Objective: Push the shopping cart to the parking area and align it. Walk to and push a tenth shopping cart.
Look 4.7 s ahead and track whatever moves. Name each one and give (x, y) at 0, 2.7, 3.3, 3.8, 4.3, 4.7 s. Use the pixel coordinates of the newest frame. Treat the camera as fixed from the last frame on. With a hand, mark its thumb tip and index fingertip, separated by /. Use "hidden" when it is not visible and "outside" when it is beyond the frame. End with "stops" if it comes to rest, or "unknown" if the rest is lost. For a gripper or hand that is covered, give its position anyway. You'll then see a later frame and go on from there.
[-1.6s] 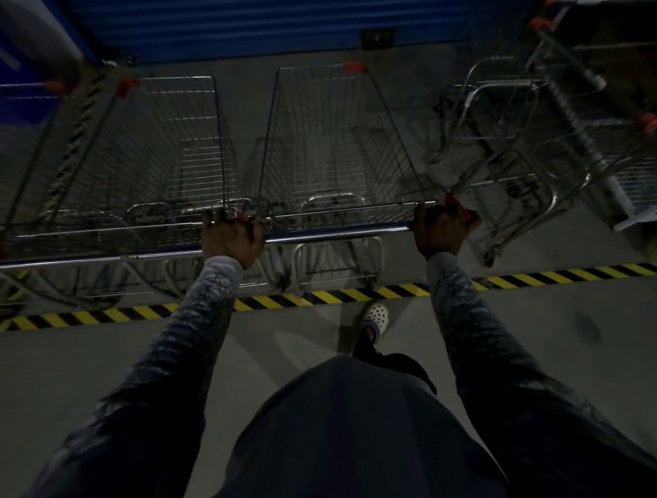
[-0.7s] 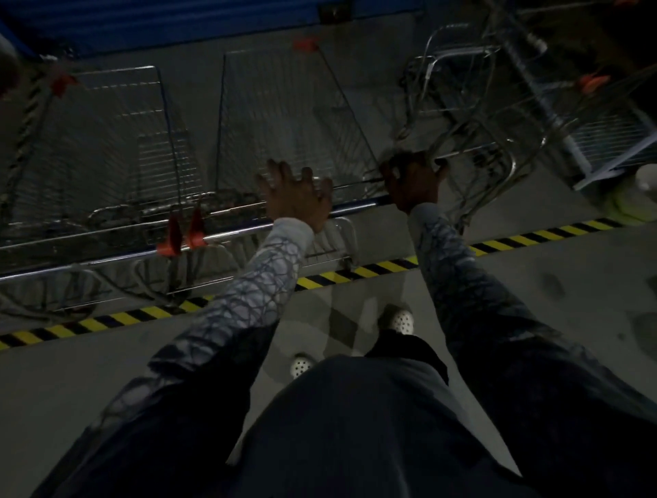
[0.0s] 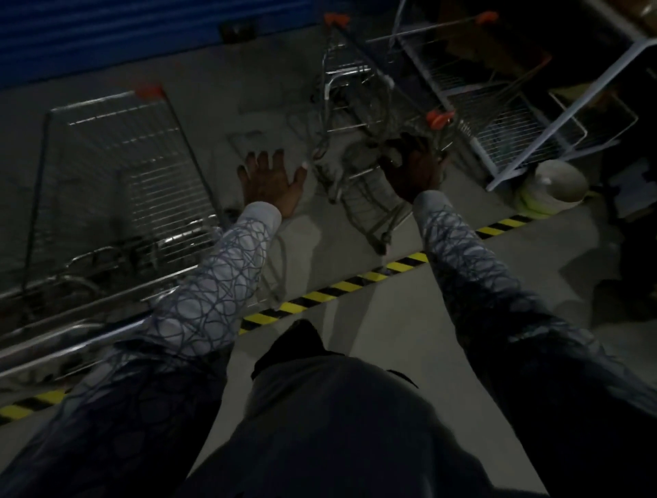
wire shopping cart with red corners: (426, 98) (391, 122) (322, 125) (304, 90) (274, 58) (266, 30)
left hand: (300, 168)/(277, 155) (376, 172)/(360, 168) (320, 187)/(299, 182) (298, 136)/(283, 132) (276, 81)/(254, 82) (279, 27)/(248, 57)
right hand: (383, 160)/(390, 147) (448, 175)/(460, 165) (395, 178)/(403, 167) (361, 126)/(371, 118) (330, 72)/(337, 66) (313, 42)/(320, 36)

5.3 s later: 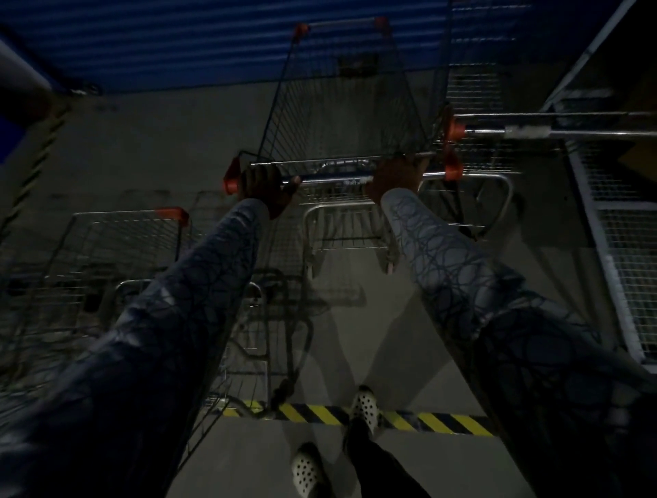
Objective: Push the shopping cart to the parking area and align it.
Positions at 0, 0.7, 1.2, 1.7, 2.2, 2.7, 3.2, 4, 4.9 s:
wire shopping cart with red corners: (344, 118) (330, 204) (300, 300) (291, 364) (281, 440) (291, 474) outside outside outside
left hand: (295, 183)/(272, 178) (285, 279)/(255, 259) (250, 380)/(228, 343) (251, 465)/(230, 400) outside/(231, 468) outside outside outside outside
right hand: (365, 190)/(382, 170) (334, 301)/(369, 255) (310, 408)/(352, 348) (312, 488)/(364, 415) outside/(370, 477) outside outside outside outside

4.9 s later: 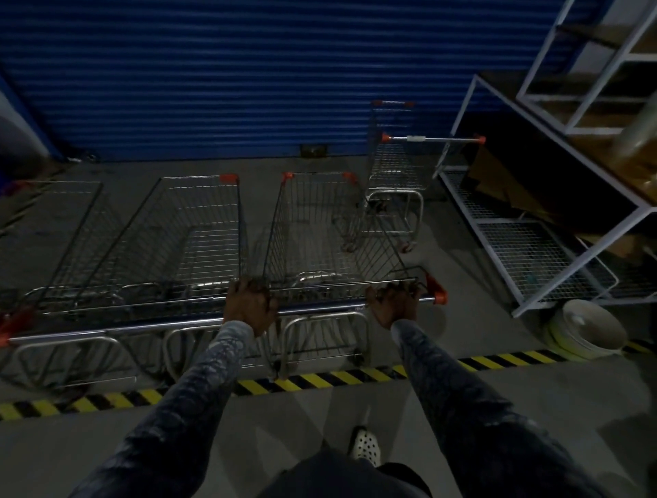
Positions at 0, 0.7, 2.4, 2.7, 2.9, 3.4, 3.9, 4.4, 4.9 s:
left hand: (268, 309)/(258, 311) (265, 317)/(261, 317) (268, 315)/(264, 313) (268, 312)/(266, 309) (269, 319)/(269, 315) (275, 313)/(270, 311) (270, 298)/(267, 313) (268, 300)/(262, 312) (357, 263)/(340, 253)
right hand: (368, 286)/(383, 298) (391, 284)/(401, 299) (406, 286)/(409, 289) (408, 284)/(412, 286) (405, 287)/(411, 289) (407, 284)/(412, 287) (403, 280)/(409, 285) (406, 281)/(410, 281) (431, 260)/(436, 263)

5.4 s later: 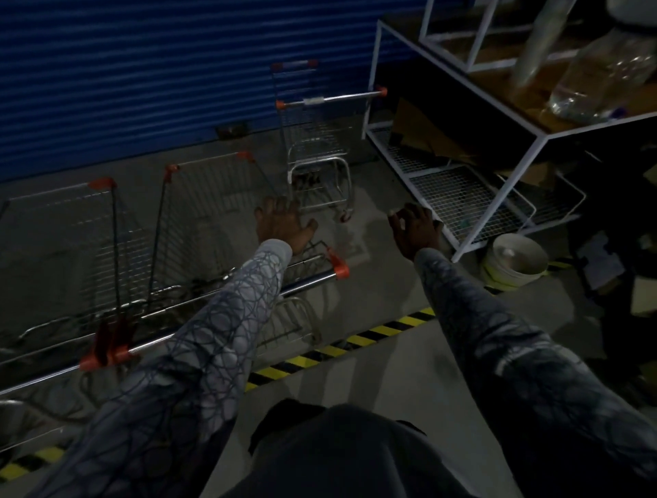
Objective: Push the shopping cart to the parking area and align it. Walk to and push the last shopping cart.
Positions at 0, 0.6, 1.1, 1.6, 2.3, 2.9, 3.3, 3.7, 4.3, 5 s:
wire shopping cart with red corners: (313, 118) (313, 118) (313, 118) (315, 98) (319, 81) (322, 88) (334, 107) (341, 129) (361, 165) (370, 186)
left hand: (315, 222)/(295, 203) (315, 199)/(299, 187) (331, 144)/(313, 146) (322, 97)/(311, 103) (329, 77)/(314, 83) (335, 94)/(321, 97) (342, 118)/(328, 128) (358, 147)/(343, 159) (395, 196)/(366, 209) (383, 233)/(366, 246)
right hand: (394, 215)/(399, 220) (368, 195)/(372, 198) (352, 135)/(357, 142) (353, 90)/(356, 86) (359, 70)/(363, 71) (370, 83)/(374, 82) (377, 107)/(391, 106) (394, 133)/(409, 130) (435, 180)/(447, 171) (445, 220)/(441, 225)

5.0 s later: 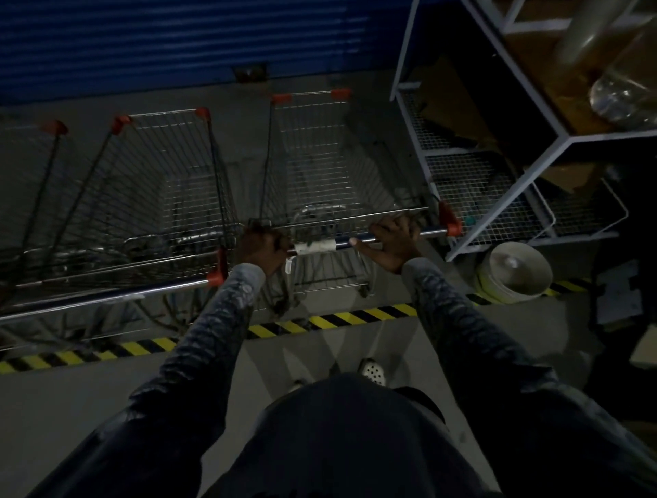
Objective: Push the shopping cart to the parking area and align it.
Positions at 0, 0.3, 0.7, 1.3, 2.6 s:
wire shopping cart with red corners: (323, 173) (319, 177) (313, 179) (315, 182) (322, 190)
left hand: (285, 240)/(276, 248) (272, 248)/(264, 254) (263, 260)/(250, 264) (267, 268)/(250, 279) (272, 259)/(257, 268)
right hand: (353, 239)/(366, 240) (356, 242)/(367, 245) (386, 231)/(394, 237) (412, 227)/(417, 245) (414, 231)/(415, 248)

